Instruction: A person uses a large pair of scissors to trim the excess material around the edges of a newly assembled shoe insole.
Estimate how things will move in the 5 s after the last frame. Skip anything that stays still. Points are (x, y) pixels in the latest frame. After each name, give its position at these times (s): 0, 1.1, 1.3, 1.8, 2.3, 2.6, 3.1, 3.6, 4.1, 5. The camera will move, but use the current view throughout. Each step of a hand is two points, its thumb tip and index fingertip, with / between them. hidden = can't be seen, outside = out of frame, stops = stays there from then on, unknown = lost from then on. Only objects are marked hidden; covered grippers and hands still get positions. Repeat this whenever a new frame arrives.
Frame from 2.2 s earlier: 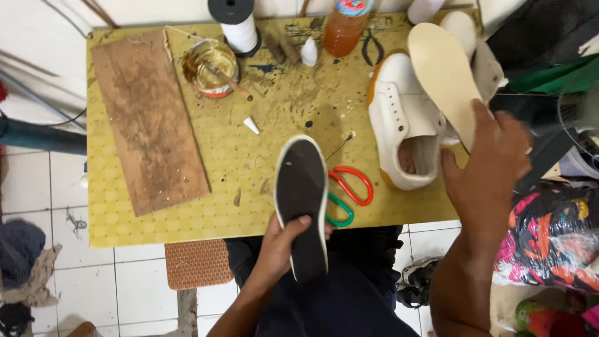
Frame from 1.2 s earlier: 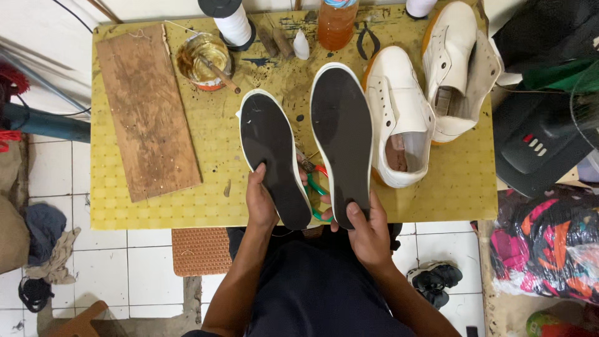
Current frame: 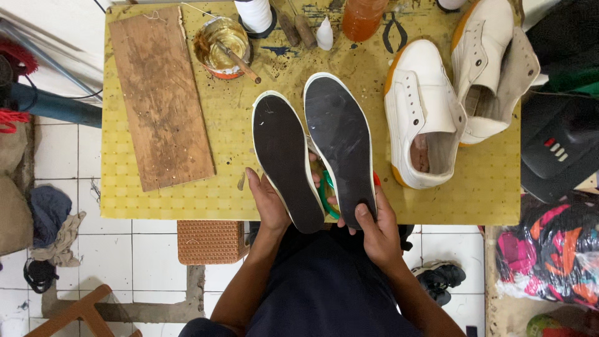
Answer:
black and cream insole: (285, 161) (277, 166) (273, 160) (290, 149) (237, 165) (214, 170) (214, 176) (251, 162) (219, 187) (198, 231)
black and cream insole: (342, 148) (293, 150) (287, 146) (299, 124) (247, 153) (219, 155) (227, 156) (261, 152) (229, 173) (195, 213)
left hand: (250, 175)/(296, 160) (288, 170)/(307, 161) (280, 164)/(316, 163) (285, 168)/(288, 133) (236, 173)/(252, 154) (222, 192)/(246, 175) (227, 215)/(257, 197) (256, 170)/(266, 151) (250, 197)/(235, 173) (267, 225)/(229, 210)
right hand: (361, 208)/(348, 199) (326, 203)/(320, 177) (324, 201)/(316, 176) (328, 214)/(323, 182) (318, 244)/(329, 194) (298, 260)/(316, 223) (289, 266)/(308, 237) (319, 261)/(328, 216) (337, 241)/(345, 214) (323, 229)/(346, 205)

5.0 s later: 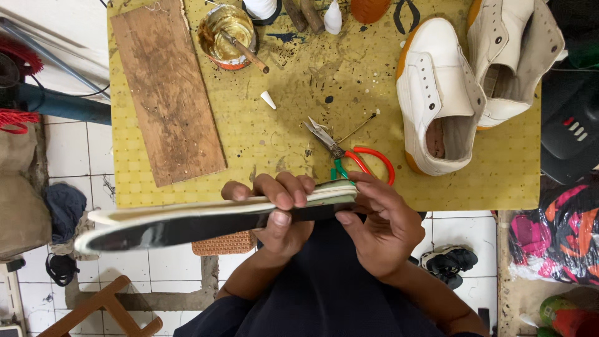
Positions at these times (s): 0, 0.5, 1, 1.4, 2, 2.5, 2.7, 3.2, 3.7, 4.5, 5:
black and cream insole: (217, 225) (217, 226) (215, 227) (215, 229) (227, 199) (311, 175) (311, 190) (313, 209) (316, 215) (341, 201) (316, 226)
black and cream insole: (213, 207) (213, 204) (211, 204) (211, 205) (221, 176) (267, 148) (265, 165) (279, 177) (286, 181) (323, 160) (309, 186)
left hand: (287, 216)/(248, 203) (283, 219)/(251, 201) (285, 223)/(251, 202) (285, 222)/(255, 202) (311, 203)/(285, 186) (333, 236)/(334, 168) (321, 255)/(340, 173) (290, 260)/(318, 201) (286, 252)/(300, 205) (319, 191)/(322, 175) (334, 209)/(332, 193)
right hand: (340, 219)/(364, 193) (348, 210)/(360, 206) (350, 213)/(359, 210) (353, 212)/(361, 211) (348, 209)/(366, 179) (349, 232)/(354, 188) (351, 235)/(355, 195) (359, 241)/(369, 215) (365, 245)/(372, 209) (373, 235)/(396, 211) (389, 231)/(379, 194)

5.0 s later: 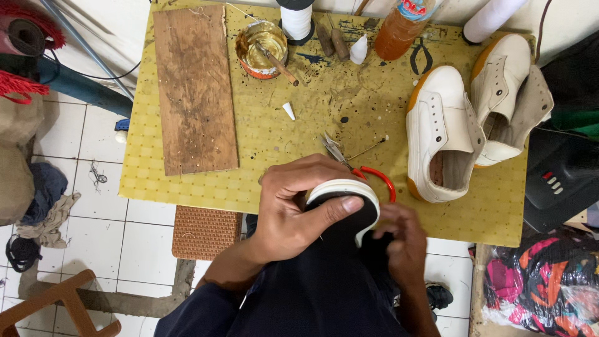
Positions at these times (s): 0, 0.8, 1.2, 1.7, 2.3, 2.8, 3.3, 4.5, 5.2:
black and cream insole: (344, 220) (334, 240) (339, 234) (333, 236) (335, 240) (331, 240) (328, 242) (334, 251) (329, 252)
black and cream insole: (343, 183) (336, 205) (341, 216) (339, 229) (340, 235) (338, 235) (336, 238) (345, 248) (341, 248)
scissors with red and green handles: (356, 170) (358, 182) (392, 252) (389, 255) (395, 261) (395, 262) (399, 260) (399, 272) (390, 272)
left hand: (363, 206)/(362, 192) (357, 238)/(364, 224) (359, 248)/(367, 232) (353, 258)/(364, 239) (356, 264)/(366, 242) (354, 263)/(364, 244) (348, 258)/(360, 243) (347, 261)/(361, 249) (345, 266)/(357, 250)
right hand: (386, 249)/(381, 212) (361, 222)/(368, 181) (358, 319)/(392, 228) (356, 299)/(394, 232) (363, 307)/(400, 234) (370, 296)/(401, 239) (384, 296)/(410, 231) (397, 294)/(417, 243) (395, 290)/(410, 244)

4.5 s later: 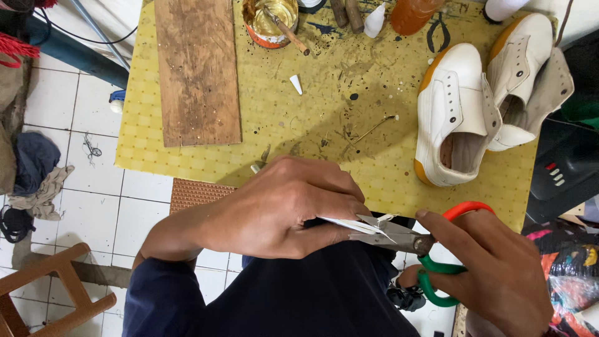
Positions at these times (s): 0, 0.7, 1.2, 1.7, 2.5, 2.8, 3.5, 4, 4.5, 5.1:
scissors with red and green handles: (423, 245) (420, 245) (420, 248) (423, 251) (421, 251) (420, 251) (423, 253) (416, 253) (414, 252) (408, 248)
left hand: (358, 237)/(373, 224) (355, 241)/(369, 226) (353, 240)/(358, 226) (346, 238)/(347, 227) (339, 240)/(329, 231) (342, 246)/(333, 237) (343, 246)/(331, 236) (339, 242)/(324, 234) (338, 242)/(323, 232) (334, 233)/(312, 232)
right hand: (400, 274)/(425, 224) (399, 270)/(417, 224) (397, 270)/(418, 229) (413, 279)/(422, 233) (420, 281)/(421, 230) (422, 280)/(421, 232) (441, 276)/(422, 236) (426, 284)/(414, 234) (418, 286)/(413, 240) (416, 280)/(410, 232)

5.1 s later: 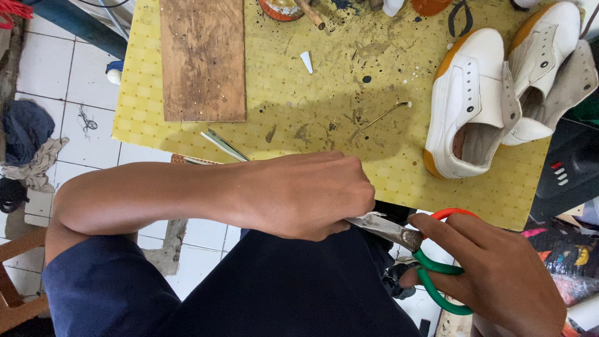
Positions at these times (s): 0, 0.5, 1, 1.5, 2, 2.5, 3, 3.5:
black and cream insole: (354, 222) (353, 223) (354, 223) (339, 177) (336, 179) (385, 144) (388, 117) (388, 117)
black and cream insole: (361, 218) (360, 219) (360, 219) (369, 135) (316, 203) (316, 170) (338, 173) (354, 182)
scissors with red and green handles: (414, 241) (411, 238) (413, 239) (417, 185) (399, 167) (432, 148) (428, 132) (385, 203)
left hand: (342, 220)/(320, 218) (342, 222)/(319, 219) (342, 226)/(325, 218) (384, 165)/(387, 153) (315, 120)/(359, 111) (321, 150)/(328, 142) (346, 158)/(355, 161) (363, 176)/(369, 169)
right hand: (419, 272)/(417, 225) (411, 275)/(413, 225) (411, 271)/(416, 228) (365, 240)/(401, 183) (353, 188)/(380, 167) (391, 148)/(428, 136) (397, 138)/(435, 119) (349, 258)/(386, 182)

